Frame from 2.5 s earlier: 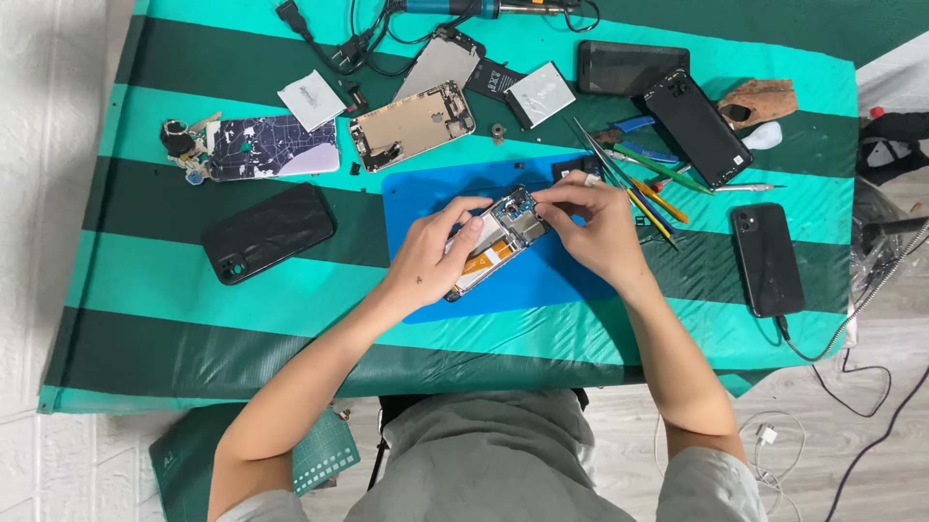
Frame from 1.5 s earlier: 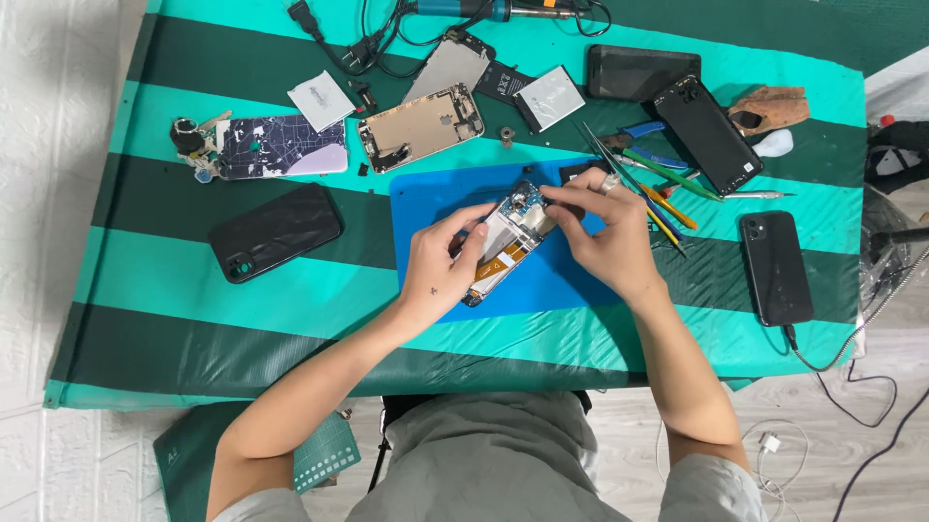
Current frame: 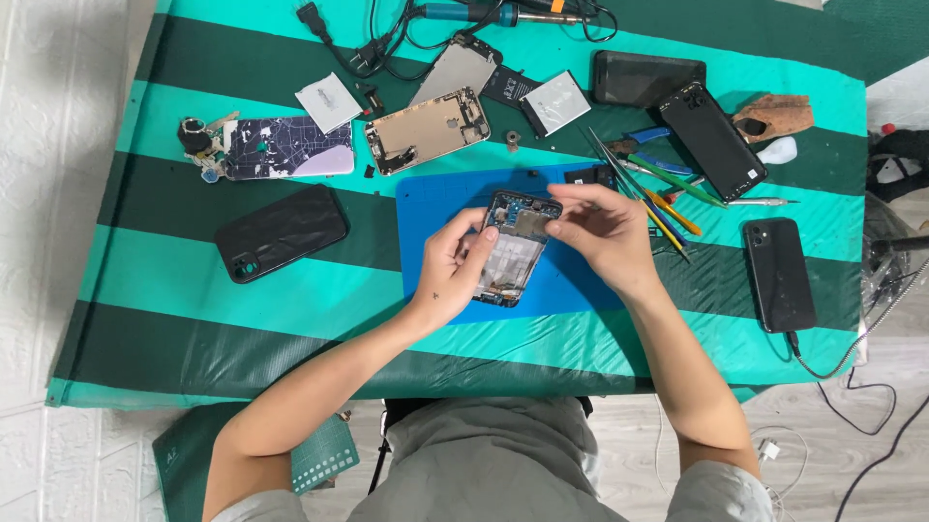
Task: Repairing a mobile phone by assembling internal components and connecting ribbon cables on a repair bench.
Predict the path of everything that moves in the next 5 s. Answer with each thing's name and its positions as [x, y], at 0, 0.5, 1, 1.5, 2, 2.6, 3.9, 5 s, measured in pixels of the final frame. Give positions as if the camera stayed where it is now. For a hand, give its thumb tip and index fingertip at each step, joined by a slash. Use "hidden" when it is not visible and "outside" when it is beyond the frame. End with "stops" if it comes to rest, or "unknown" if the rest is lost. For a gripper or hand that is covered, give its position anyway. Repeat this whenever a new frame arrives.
opened phone chassis with orange ribbon cable: [514, 248] [514, 250] [512, 248] [513, 257] [511, 258] [507, 262] [506, 263] [495, 260]
left hand: [489, 232]/[502, 227] [488, 236]/[500, 232] [488, 233]/[501, 223] [490, 239]/[499, 238] [495, 238]/[501, 233] [487, 236]/[492, 233] [482, 236]/[490, 229] [488, 234]/[487, 192]
right hand: [545, 228]/[553, 189] [548, 229]/[549, 202] [551, 222]/[547, 195] [545, 231]/[546, 204] [543, 235]/[544, 206] [539, 243]/[539, 212] [536, 246]/[537, 215] [534, 233]/[531, 205]

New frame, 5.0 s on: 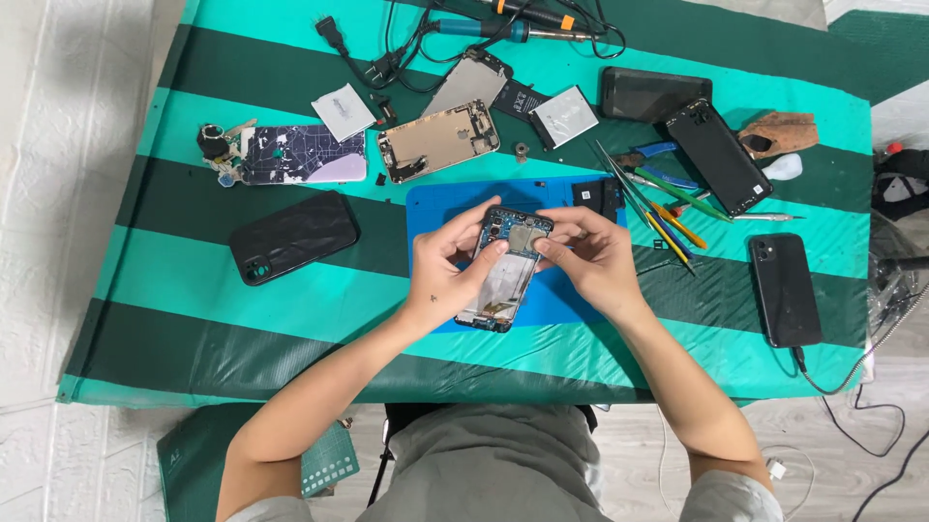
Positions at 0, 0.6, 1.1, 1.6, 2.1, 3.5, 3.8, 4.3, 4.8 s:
opened phone chassis with orange ribbon cable: [502, 268] [459, 221] [458, 212] [485, 233] [488, 268] [473, 265] [473, 266] [471, 266] [465, 273]
left hand: [496, 242]/[495, 202] [444, 183]/[453, 202] [447, 183]/[455, 184] [474, 210]/[476, 223] [500, 240]/[506, 234] [513, 248]/[501, 222] [517, 246]/[503, 223] [515, 248]/[501, 232] [513, 267]/[500, 259]
right hand: [540, 243]/[539, 216] [604, 187]/[594, 175] [544, 189]/[541, 176] [550, 191]/[551, 188] [561, 216]/[563, 201] [533, 254]/[523, 254] [531, 256]/[523, 256] [527, 259]/[521, 256] [524, 262]/[527, 266]

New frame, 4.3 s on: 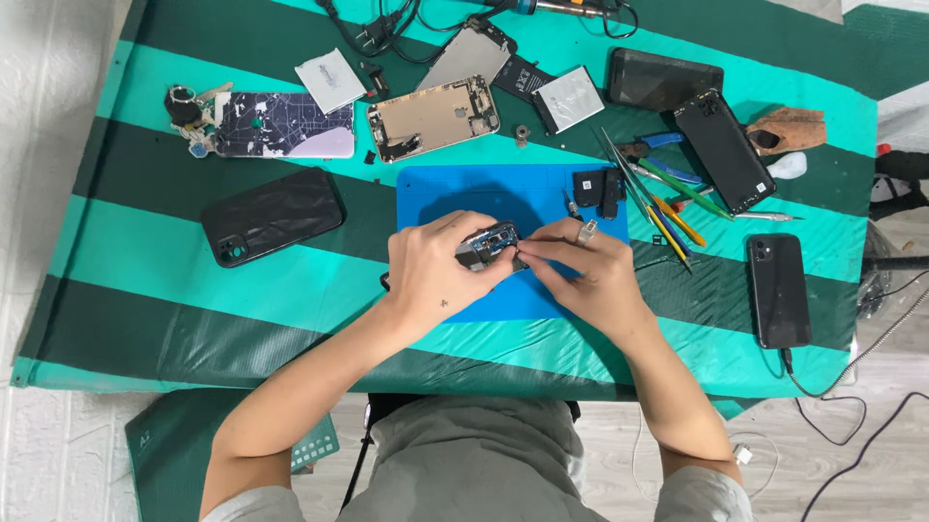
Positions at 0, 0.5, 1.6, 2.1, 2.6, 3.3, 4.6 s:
left hand: [513, 242]/[498, 225] [510, 264]/[498, 255] [504, 266]/[500, 260] [509, 255]/[505, 242] [508, 245]/[500, 233] [496, 226]/[483, 211] [489, 227]/[472, 218]
right hand: [525, 255]/[519, 251] [522, 259]/[525, 263] [524, 260]/[533, 268] [529, 252]/[525, 257] [524, 245]/[521, 249] [514, 263]/[507, 222] [514, 260]/[515, 245]

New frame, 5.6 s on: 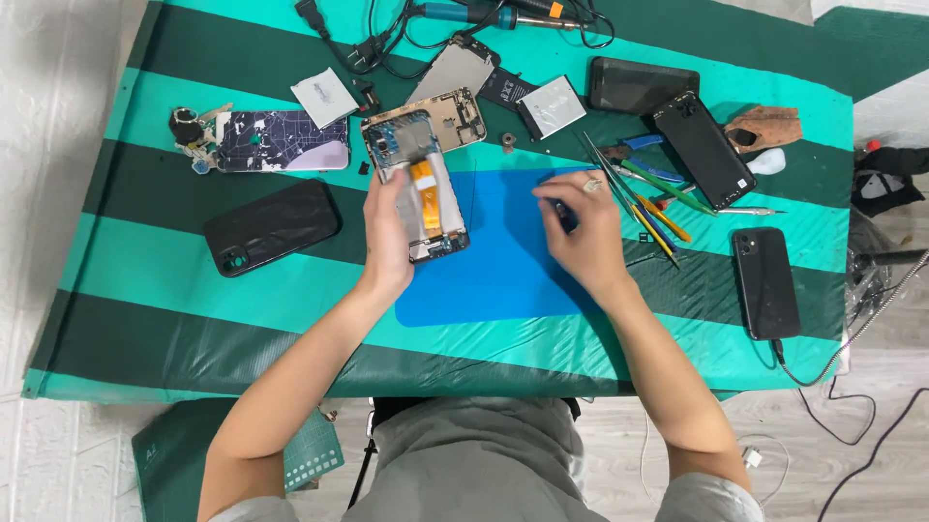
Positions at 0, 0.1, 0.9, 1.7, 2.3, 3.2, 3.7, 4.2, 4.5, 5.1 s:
opened phone chassis with orange ribbon cable: [417, 187] [412, 187] [465, 200] [471, 206] [473, 205] [487, 202] [486, 204] [487, 212] [490, 217] [489, 219]
left hand: [408, 167]/[394, 154] [389, 162]/[389, 156] [470, 221]/[447, 161] [493, 270]/[470, 176] [492, 261]/[458, 159] [495, 269]/[462, 153] [486, 263]/[463, 153] [489, 269]/[484, 192] [488, 267]/[487, 205] [494, 260]/[477, 230]
right hand: [543, 196]/[531, 192] [535, 203]/[524, 196] [514, 228]/[512, 225] [509, 234]/[511, 228] [511, 236]/[512, 227] [509, 232]/[512, 227] [514, 229]/[516, 223] [518, 224]/[521, 219] [520, 225]/[524, 218] [524, 224]/[528, 216]

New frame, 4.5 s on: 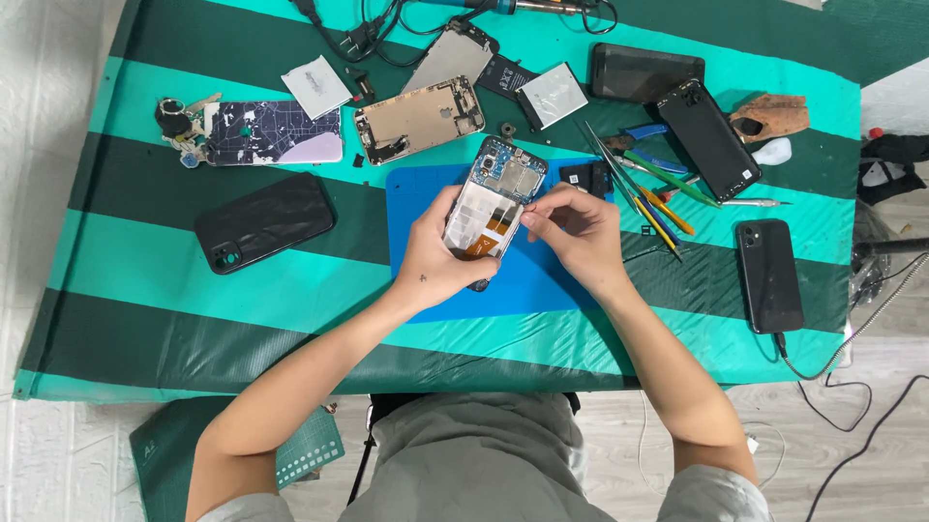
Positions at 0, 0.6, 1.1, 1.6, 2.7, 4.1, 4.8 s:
opened phone chassis with orange ribbon cable: [491, 210] [490, 212] [489, 211] [490, 215] [485, 228] [475, 245] [472, 250]
thin antenna cable: [517, 226] [517, 230] [514, 232] [507, 243] hidden hidden hidden
left hand: [489, 261]/[488, 197] [495, 254]/[477, 224] [498, 242]/[467, 235] [495, 242]/[461, 239] [500, 231]/[479, 202] [496, 229]/[472, 216] [495, 233]/[473, 228]
right hand: [521, 218]/[526, 211] [526, 217]/[530, 209] [529, 218]/[528, 212] [527, 223]/[526, 221] [516, 236]/[519, 228] [505, 240]/[525, 221] [504, 246]/[524, 231]

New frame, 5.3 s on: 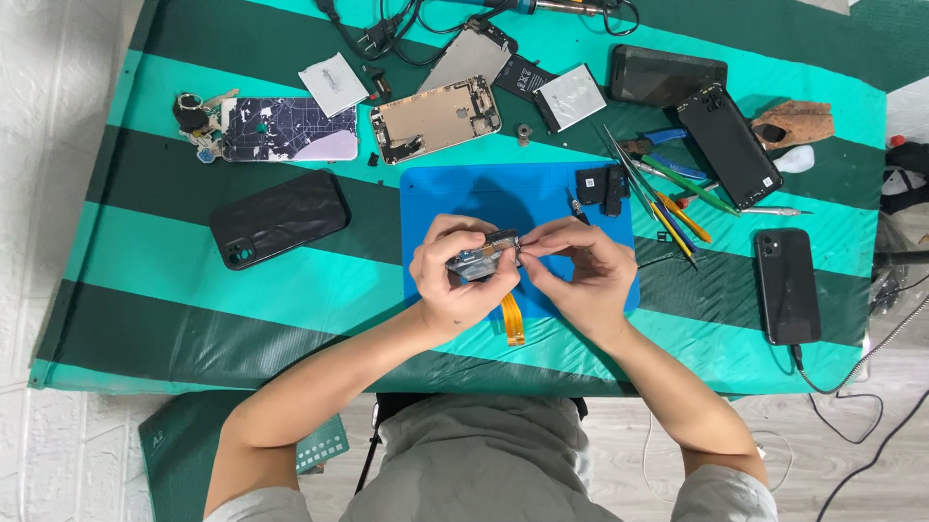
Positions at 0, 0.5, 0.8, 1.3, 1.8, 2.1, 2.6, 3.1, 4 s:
opened phone chassis with orange ribbon cable: [483, 258] [481, 257] [484, 257] [486, 258] [485, 258] [486, 258] [484, 261] [467, 233] [463, 217]
left hand: [509, 241]/[482, 242] [510, 242]/[481, 236] [512, 243]/[484, 235] [516, 245]/[485, 235] [518, 246]/[485, 235] [518, 246]/[487, 236] [517, 249]/[483, 247] [482, 215]/[443, 196] [455, 186]/[406, 170]
right hand: [514, 255]/[536, 245] [514, 254]/[537, 246] [517, 252]/[531, 249] [521, 250]/[527, 253] [523, 249]/[525, 254] [523, 249]/[525, 254] [518, 255]/[523, 258] [514, 251]/[527, 231] [529, 241]/[529, 215]

